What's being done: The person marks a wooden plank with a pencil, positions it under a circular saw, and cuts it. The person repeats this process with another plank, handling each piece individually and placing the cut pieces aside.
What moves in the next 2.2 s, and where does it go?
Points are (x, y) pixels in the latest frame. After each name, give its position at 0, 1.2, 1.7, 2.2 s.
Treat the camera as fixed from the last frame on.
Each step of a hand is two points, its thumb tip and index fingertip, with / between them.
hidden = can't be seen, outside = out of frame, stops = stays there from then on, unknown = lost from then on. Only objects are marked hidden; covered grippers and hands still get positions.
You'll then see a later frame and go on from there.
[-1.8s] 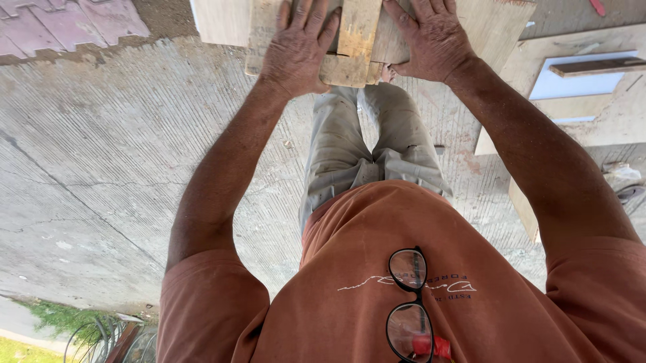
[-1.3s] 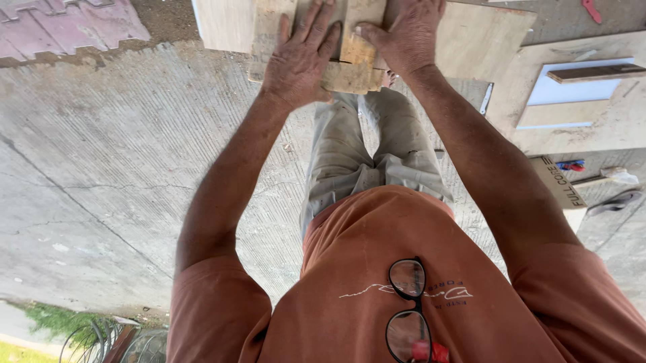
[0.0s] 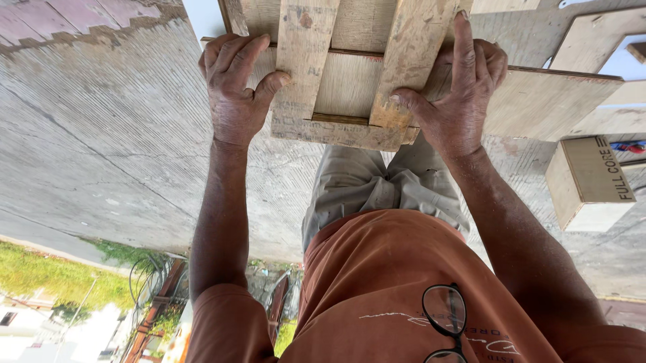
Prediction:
light plywood plank: (368, 89) (408, 66) (404, 74) (383, 76)
wooden slat cutting guide: (409, 55) outside outside outside
left hand: (291, 84)/(263, 42) outside (344, 2)/outside (325, 3)/(319, 2)
right hand: (396, 103)/(462, 28) (424, 32)/outside outside outside

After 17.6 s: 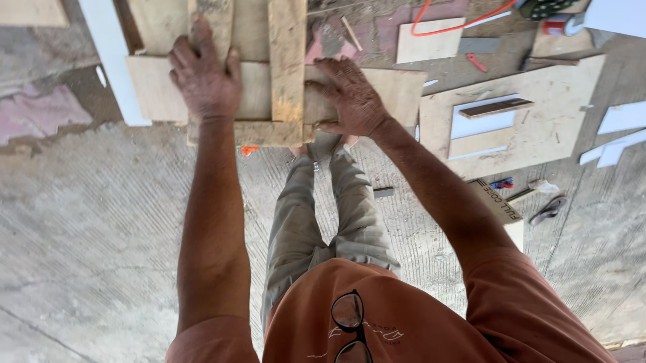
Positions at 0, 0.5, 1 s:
wooden slat cutting guide: (287, 61) (283, 74) (286, 66)
left hand: (233, 49)/(194, 20) (227, 62)/(189, 29) (231, 50)/(195, 24)

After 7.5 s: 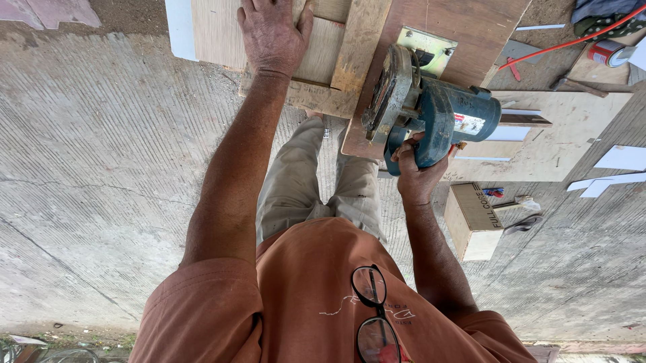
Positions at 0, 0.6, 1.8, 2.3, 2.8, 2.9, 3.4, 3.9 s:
teal circular saw with plywood base: (429, 103) (435, 93) (509, 134) outside outside outside outside outside
light plywood plank: (321, 52) (324, 53) (240, 29) (231, 30) (224, 36) (223, 37) (290, 56) (220, 36)
wooden slat cutting guide: (359, 45) (362, 42) (362, 33) (354, 16) (350, 15) (350, 10) outside outside
left hand: (308, 7)/outside (309, 8)/outside outside outside (293, 8)/outside (293, 11)/outside (282, 13)/outside (283, 11)/outside
right hand: (407, 146)/(414, 136) (411, 137)/(422, 126) (512, 173)/(530, 143) outside outside outside outside outside

